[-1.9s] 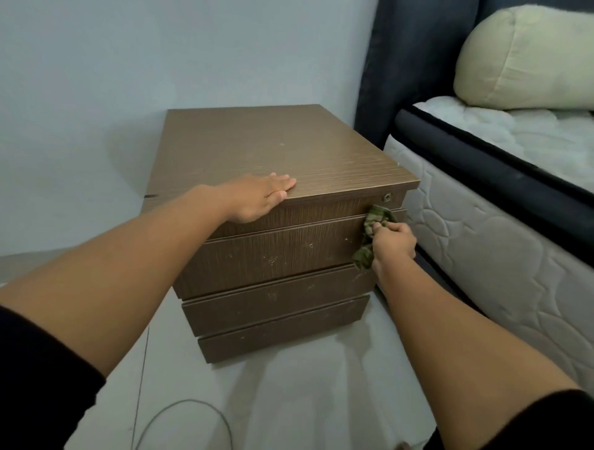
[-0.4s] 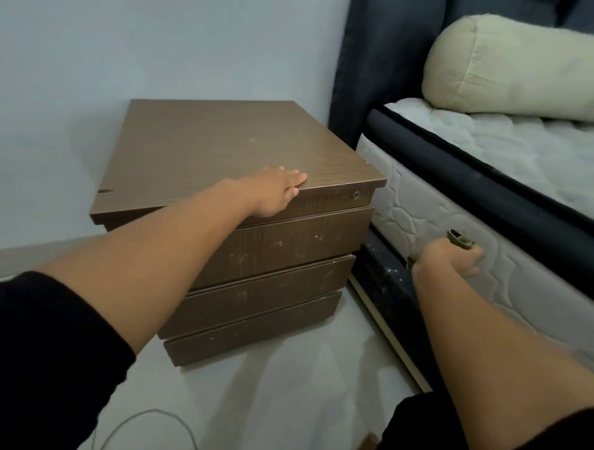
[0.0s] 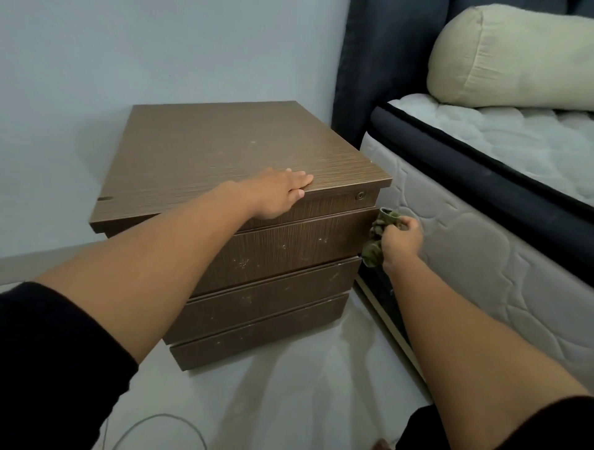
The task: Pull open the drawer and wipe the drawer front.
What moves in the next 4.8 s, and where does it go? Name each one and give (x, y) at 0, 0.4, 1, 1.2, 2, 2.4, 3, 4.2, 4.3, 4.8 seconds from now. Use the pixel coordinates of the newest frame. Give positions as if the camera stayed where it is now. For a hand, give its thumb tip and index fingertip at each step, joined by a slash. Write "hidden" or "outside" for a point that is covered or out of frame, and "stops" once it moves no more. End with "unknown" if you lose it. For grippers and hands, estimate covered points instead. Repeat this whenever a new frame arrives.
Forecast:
green striped cloth: (380, 234) (346, 231) (253, 252) (218, 259) (124, 301) (182, 279) (205, 273) (337, 255) (349, 254) (361, 264)
left hand: (301, 190)/(311, 172) (292, 190)/(303, 173) (219, 199)/(232, 182) (185, 204)/(199, 185) (108, 257)/(119, 197) (146, 254)/(158, 196) (221, 212)/(234, 179) (295, 203)/(305, 174) (296, 204)/(307, 174) (280, 246)/(297, 216)
right hand: (390, 231)/(391, 216) (358, 232)/(359, 222) (263, 255)/(263, 244) (230, 260)/(230, 251) (134, 314)/(126, 309) (161, 308)/(160, 309) (176, 297)/(176, 300) (331, 259)/(327, 261) (341, 259)/(337, 261) (374, 265)/(370, 258)

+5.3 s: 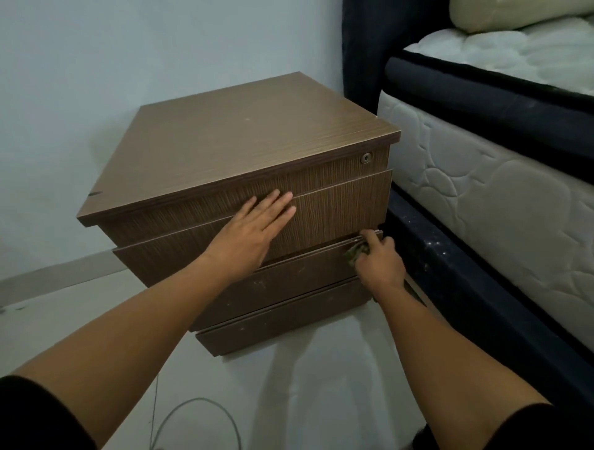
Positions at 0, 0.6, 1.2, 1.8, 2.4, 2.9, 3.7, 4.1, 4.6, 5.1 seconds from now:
green striped cloth: (356, 251) (355, 260) (383, 250) (347, 249) (240, 284) (180, 312) (246, 335) (249, 336) (261, 330) (255, 312)
brown wooden drawer: (288, 280) (296, 281) (290, 297) (279, 300) (279, 300) (279, 300) (286, 295) (290, 295) (292, 287) (289, 278)
left hand: (258, 242)/(286, 207) (288, 281)/(290, 247) (269, 264)/(280, 227) (229, 240)/(250, 201) (188, 248)/(214, 215) (170, 255)/(203, 216) (162, 268)/(189, 224) (194, 305)/(199, 242) (181, 316)/(193, 257) (178, 283)/(187, 250)
right hand: (365, 252)/(365, 229) (356, 259)/(356, 235) (390, 238)/(387, 225) (351, 246)/(359, 245) (242, 286)/(248, 277) (177, 321)/(177, 303) (244, 318)/(281, 287) (246, 319)/(281, 286) (260, 316)/(279, 278) (256, 305)/(265, 279)

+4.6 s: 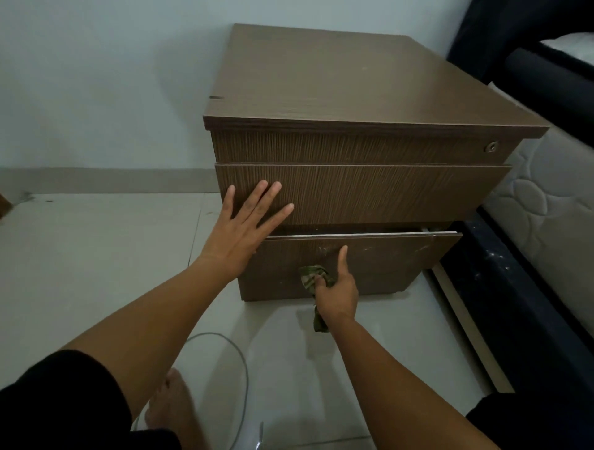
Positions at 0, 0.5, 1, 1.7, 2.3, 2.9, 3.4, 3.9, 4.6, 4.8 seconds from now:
green striped cloth: (316, 288) (315, 270) (253, 258) (234, 267) (268, 257) (331, 252) (408, 250) (441, 269) (388, 266) (373, 267)
left hand: (244, 252)/(286, 196) (252, 219)/(286, 187) (245, 194)/(281, 157) (245, 198)/(281, 161) (243, 198)/(280, 160) (282, 199)/(318, 162) (308, 205)/(339, 163) (329, 203)/(363, 164) (324, 205)/(361, 166) (316, 205)/(355, 167)
right hand: (318, 275)/(346, 244) (319, 263)/(332, 241) (260, 265)/(258, 249) (241, 252)/(251, 250) (275, 247)/(284, 244) (341, 244)/(347, 240) (421, 246)/(419, 242) (457, 269)/(458, 263) (394, 261)/(398, 256) (374, 261)/(378, 257)

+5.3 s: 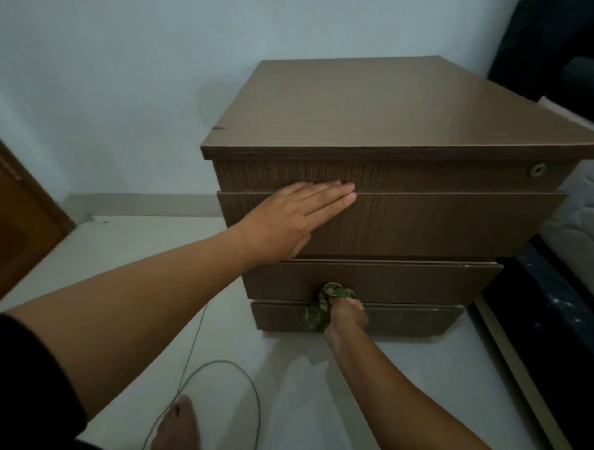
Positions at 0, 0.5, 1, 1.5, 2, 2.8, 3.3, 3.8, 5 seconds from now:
green striped cloth: (325, 303) (256, 306) (269, 342) (286, 349) (266, 335) (298, 330) (412, 333) (461, 332) (383, 349)
brown wooden drawer: (371, 319) (371, 319) (346, 315) (343, 322) (335, 339) (342, 338) stops
left hand: (300, 227)/(345, 192) (296, 226)/(339, 192) (280, 225)/(324, 191) (283, 226)/(329, 190) (287, 215)/(330, 187) (286, 216)/(329, 189) (289, 215)/(332, 189) (289, 215)/(331, 190) (295, 308)/(305, 314)
right hand: (328, 299)/(333, 296) (263, 293)/(267, 295) (269, 332)/(279, 298) (286, 332)/(286, 300) (270, 329)/(264, 309) (303, 354)/(292, 334) (410, 332)/(404, 323) (467, 341)/(457, 326) (388, 336)/(378, 336)

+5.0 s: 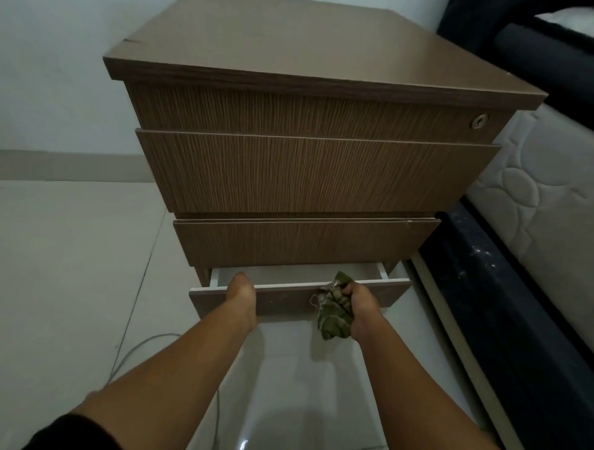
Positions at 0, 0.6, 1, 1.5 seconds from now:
green striped cloth: (334, 308) (329, 295) (366, 298) (369, 279)
brown wooden drawer: (299, 299) (297, 281) (307, 280) (307, 280)
left hand: (246, 273)/(257, 280) (252, 261)/(250, 268) (287, 271)/(302, 249) (258, 251)/(288, 221)
right hand: (339, 295)/(330, 297) (336, 278)/(334, 274) (373, 289)/(377, 288) (380, 268)/(377, 265)

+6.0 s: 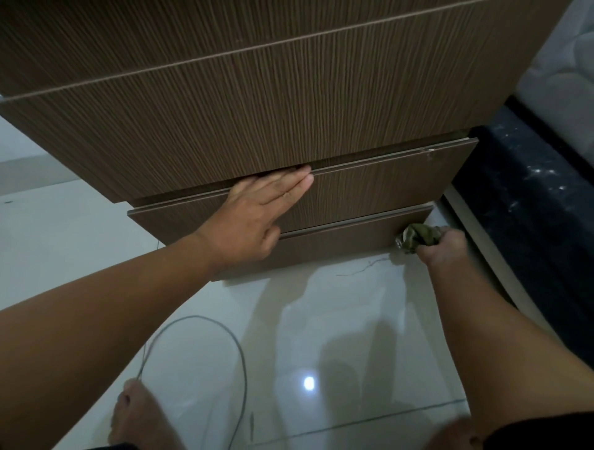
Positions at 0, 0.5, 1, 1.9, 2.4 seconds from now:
green striped cloth: (420, 238) (408, 263) (370, 229) outside outside
left hand: (271, 226)/(306, 181) (283, 227)/(312, 174) (358, 173)/(335, 201) unknown
right hand: (428, 237)/(428, 228) (428, 262)/(414, 246) (371, 211)/(347, 184) unknown

